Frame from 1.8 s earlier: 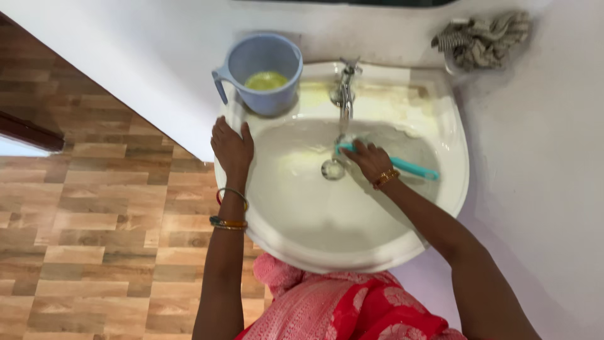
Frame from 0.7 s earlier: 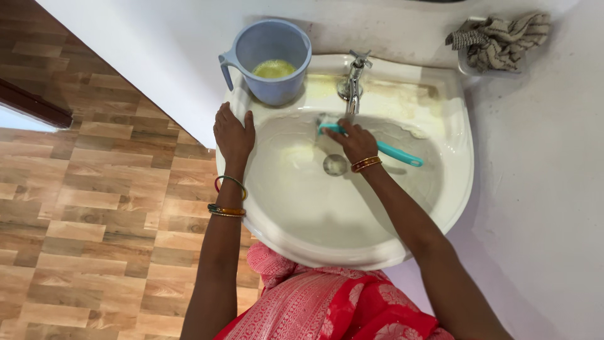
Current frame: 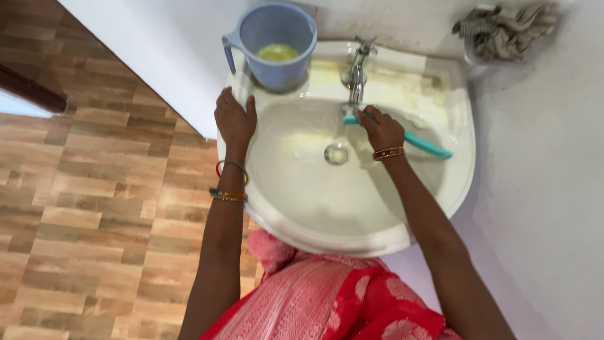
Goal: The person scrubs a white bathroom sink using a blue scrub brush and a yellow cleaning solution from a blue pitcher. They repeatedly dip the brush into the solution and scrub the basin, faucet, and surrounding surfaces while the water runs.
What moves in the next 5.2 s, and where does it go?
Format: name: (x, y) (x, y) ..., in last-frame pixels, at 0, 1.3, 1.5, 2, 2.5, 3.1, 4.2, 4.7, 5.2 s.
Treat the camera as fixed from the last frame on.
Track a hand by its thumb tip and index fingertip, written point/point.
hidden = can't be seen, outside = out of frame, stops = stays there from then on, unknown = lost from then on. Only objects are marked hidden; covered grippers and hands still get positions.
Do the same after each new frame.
turquoise scrub brush: (398, 133) (450, 152) (449, 160) (444, 164) (445, 160) (411, 170) (383, 153) (400, 138) (388, 147)
right hand: (364, 123)/(357, 115) (422, 169)/(423, 163) (419, 186)/(419, 179) (419, 185)/(416, 180) (413, 165)/(408, 153) (384, 177)/(383, 152) (360, 158)/(358, 137) (368, 128)/(368, 122) (361, 144)/(352, 136)

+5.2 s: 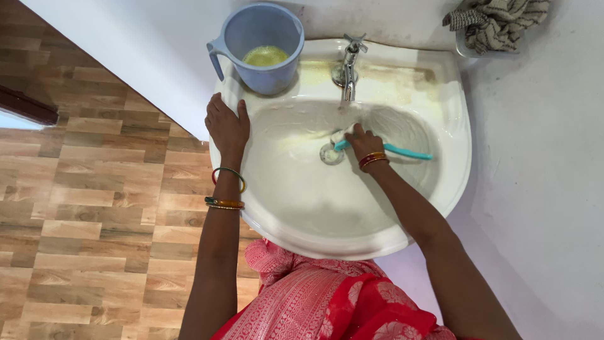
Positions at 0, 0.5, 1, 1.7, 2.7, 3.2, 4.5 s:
turquoise scrub brush: (383, 146) (386, 142) (358, 156) (351, 162) (355, 163) (355, 163) (350, 167)
left hand: (242, 102)/(218, 94) (241, 104)/(217, 97) (240, 101)/(217, 95) (264, 132)/(235, 109) (339, 62)/(337, 61) (343, 75)/(338, 66) (336, 66)/(335, 64)
right hand: (356, 143)/(346, 136) (355, 135)/(349, 123) (362, 165)/(351, 145) (346, 160)/(342, 146) (346, 118)/(337, 116) (336, 121)/(338, 112) (317, 153)/(325, 132)

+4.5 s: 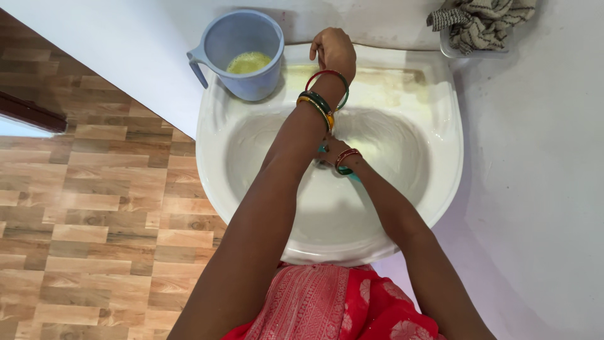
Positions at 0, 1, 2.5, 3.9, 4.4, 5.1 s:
turquoise scrub brush: (347, 171) (380, 141) (377, 132) (392, 137) (393, 145) (420, 140)
chrome cross-shaped tap handle: hidden hidden hidden (334, 52) (339, 56) (346, 61)
left hand: (327, 70)/(324, 69) (333, 62)/(326, 67) (350, 43)/(332, 58) (341, 37)/(327, 56) (327, 52)/(325, 53) (274, 128)/(274, 110)
right hand: (313, 157)/(322, 136) (336, 131)/(340, 114) (334, 138)/(335, 119) (344, 143)/(345, 123) (348, 154)/(349, 134) (371, 139)/(367, 117)

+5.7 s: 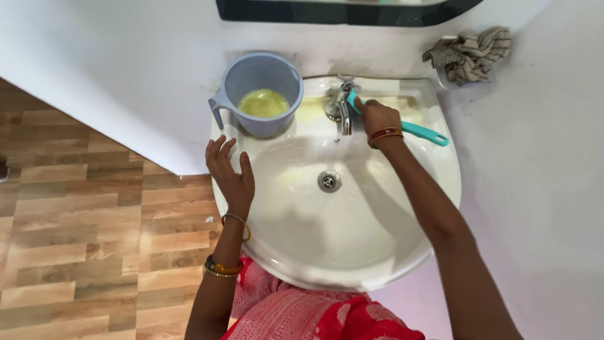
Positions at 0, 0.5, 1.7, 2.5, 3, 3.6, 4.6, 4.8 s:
turquoise scrub brush: (396, 124) (426, 125) (445, 144) (387, 139) (404, 151) (411, 157) (404, 123) (399, 127)
left hand: (244, 155)/(233, 141) (241, 155)/(225, 140) (241, 161)/(227, 142) (242, 160)/(215, 138) (246, 162)/(231, 141) (247, 165)/(224, 141) (252, 169)/(234, 146) (254, 169)/(231, 141)
right hand: (364, 113)/(357, 99) (402, 115)/(405, 98) (421, 132)/(422, 114) (365, 128)/(357, 110) (385, 137)/(385, 113) (390, 141)/(380, 118) (374, 107)/(371, 104) (376, 102)/(380, 112)

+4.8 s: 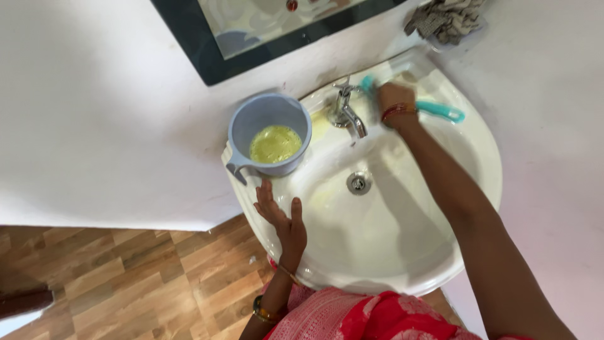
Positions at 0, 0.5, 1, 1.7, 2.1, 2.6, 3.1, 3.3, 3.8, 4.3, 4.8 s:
turquoise scrub brush: (411, 104) (403, 131) (443, 177) (356, 124) (348, 121) (314, 151) (337, 144) (342, 177) (368, 167) (382, 175) (369, 167)
blue plastic pitcher: (271, 134) (267, 138) (270, 135) (220, 177) (219, 182) (227, 160) (242, 142) (247, 136) (261, 124) (266, 135) (259, 137)
left hand: (297, 199)/(267, 182) (272, 166)/(235, 160) (248, 150)/(213, 128) (196, 204)/(140, 193) (191, 211)/(139, 194) (199, 187)/(144, 170) (213, 163)/(171, 148) (220, 160)/(176, 144) (243, 145)/(197, 134) (243, 162)/(220, 145) (276, 198)/(248, 177)
right hand: (380, 89)/(386, 96) (368, 111)/(364, 111) (393, 168)/(385, 158) (330, 119)/(329, 107) (319, 126)/(321, 110) (283, 150)/(282, 141) (308, 142)/(298, 123) (306, 167)/(298, 153) (348, 157)/(337, 136) (356, 164)/(357, 147) (361, 155)/(368, 138)

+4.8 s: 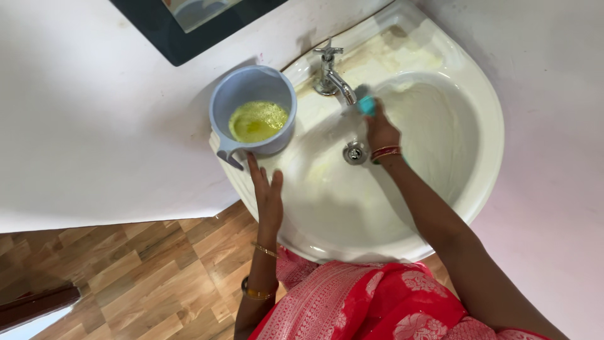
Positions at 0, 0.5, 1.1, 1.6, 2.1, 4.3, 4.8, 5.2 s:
turquoise scrub brush: (375, 130) (373, 128) (387, 129) (359, 139) (337, 161) (361, 137) (357, 140) (352, 144)
left hand: (278, 169)/(249, 152) (287, 202)/(267, 186) (286, 205)/(264, 189) (284, 207)/(269, 192) (285, 207)/(267, 193) (297, 202)/(293, 190) stops
right hand: (365, 119)/(371, 100) (366, 116)/(376, 97) (377, 103)/(380, 104) (372, 112)/(357, 125) (351, 136)/(335, 137) (357, 136)/(367, 121) (367, 118)/(375, 98) (350, 121)/(366, 113)

